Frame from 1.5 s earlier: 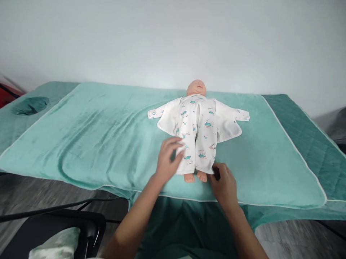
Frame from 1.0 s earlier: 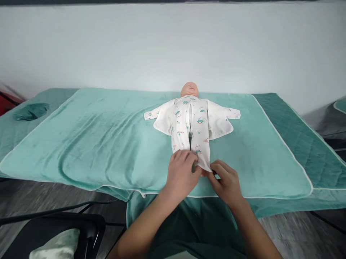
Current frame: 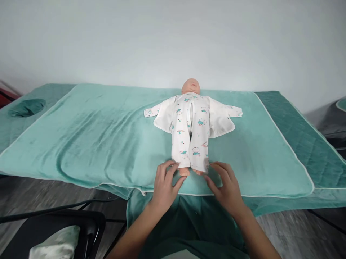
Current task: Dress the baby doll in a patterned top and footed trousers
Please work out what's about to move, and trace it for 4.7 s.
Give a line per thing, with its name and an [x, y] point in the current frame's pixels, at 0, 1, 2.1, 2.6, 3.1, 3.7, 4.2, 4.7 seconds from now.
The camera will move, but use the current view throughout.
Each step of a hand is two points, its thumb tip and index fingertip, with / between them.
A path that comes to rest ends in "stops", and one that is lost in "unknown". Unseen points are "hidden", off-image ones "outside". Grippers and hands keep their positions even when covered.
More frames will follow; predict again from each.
left hand: [183, 175]/[179, 164] [180, 173]/[177, 171] [179, 133]/[181, 131] [181, 134]/[181, 130] [176, 136]/[173, 139] [160, 127]/[161, 124] [156, 122]/[154, 124] unknown
right hand: [208, 176]/[210, 167] [191, 174]/[186, 171] [203, 142]/[199, 138] [197, 139]/[193, 135] [200, 141]/[200, 140] [226, 131]/[227, 128] [211, 115]/[215, 117] [207, 101]/[208, 106]

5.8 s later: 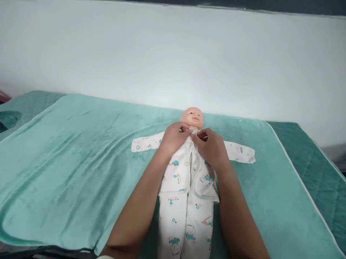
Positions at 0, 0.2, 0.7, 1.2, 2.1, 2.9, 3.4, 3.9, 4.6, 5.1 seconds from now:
left hand: [190, 130]/[191, 132] [191, 129]/[192, 132] [195, 129]/[194, 131] [192, 130]/[194, 131] [197, 131]/[196, 130] [191, 134]/[198, 132] [190, 133]/[198, 132] [189, 137]/[193, 138] [192, 147]/[188, 151] [195, 149]/[192, 151]
right hand: [195, 134]/[198, 138] [198, 134]/[198, 138] [198, 133]/[196, 135] [197, 134]/[194, 132] [192, 140]/[193, 137] [198, 134]/[195, 138] [198, 134]/[194, 137] [196, 143]/[199, 143] [201, 150]/[201, 152] [196, 153]/[196, 149]

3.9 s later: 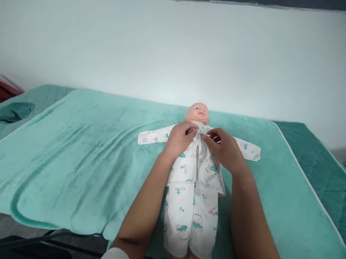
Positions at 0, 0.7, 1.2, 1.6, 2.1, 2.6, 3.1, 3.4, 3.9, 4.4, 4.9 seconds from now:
left hand: [196, 129]/[199, 131] [199, 137]/[194, 142] [201, 140]/[199, 142] [204, 142]/[197, 143] [203, 143]/[198, 142] [199, 151]/[196, 154] [197, 161]/[193, 164] [197, 161]/[193, 161] [201, 164]/[196, 162] stops
right hand: [202, 135]/[205, 136] [208, 141]/[207, 144] [203, 143]/[202, 141] [199, 147]/[201, 142] [198, 150]/[199, 142] [198, 165]/[204, 165] [200, 168]/[200, 165] [203, 165]/[204, 168] [205, 161]/[205, 164] [200, 159]/[203, 166] [201, 157]/[202, 165]

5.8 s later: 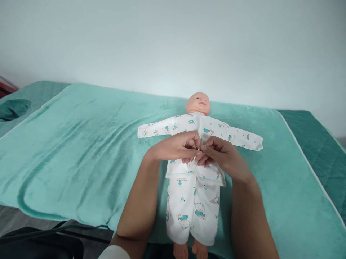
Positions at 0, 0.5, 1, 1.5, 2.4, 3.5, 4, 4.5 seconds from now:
left hand: [201, 153]/[198, 150] [197, 151]/[195, 149] [193, 155]/[194, 151] [191, 159]/[195, 154] [194, 129]/[200, 129] [192, 130]/[199, 134] [192, 128]/[201, 129] [192, 127]/[203, 116]
right hand: [201, 145]/[204, 153] [199, 151]/[201, 152] [197, 151]/[200, 153] [198, 149]/[200, 152] [209, 135]/[205, 134] [204, 139]/[198, 138] [203, 138]/[196, 134] [201, 135]/[202, 120]

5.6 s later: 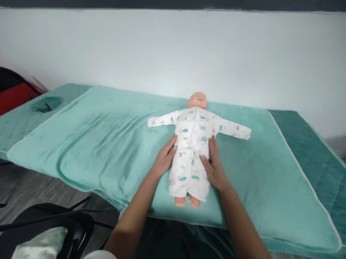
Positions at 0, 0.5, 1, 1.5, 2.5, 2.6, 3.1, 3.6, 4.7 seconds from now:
left hand: [177, 147]/[178, 136] [163, 147]/[164, 137] [149, 126]/[150, 117] [148, 123]/[147, 118] [146, 126]/[147, 121] [146, 130]/[147, 124] [166, 189]/[169, 181] [168, 195]/[169, 196] [191, 202]/[194, 192]
right hand: [203, 157]/[210, 138] [220, 169]/[222, 154] [242, 132]/[248, 131] [244, 134]/[248, 134] unknown

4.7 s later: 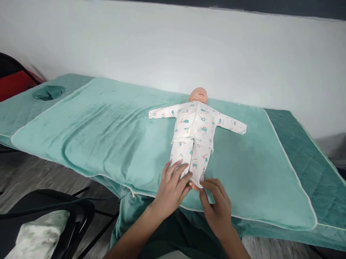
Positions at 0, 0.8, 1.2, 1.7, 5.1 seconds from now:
bundled white cloth with green print: [40, 234] [40, 234] [40, 234] [40, 234] [152, 159]
left hand: [189, 185]/[193, 176] [187, 179]/[193, 178] [182, 184]/[186, 182] [179, 183]/[179, 179] [149, 166]/[124, 149]
right hand: [204, 188]/[200, 184] [203, 188]/[200, 185] [204, 192]/[200, 188] [207, 185]/[206, 179] [186, 187]/[193, 134]

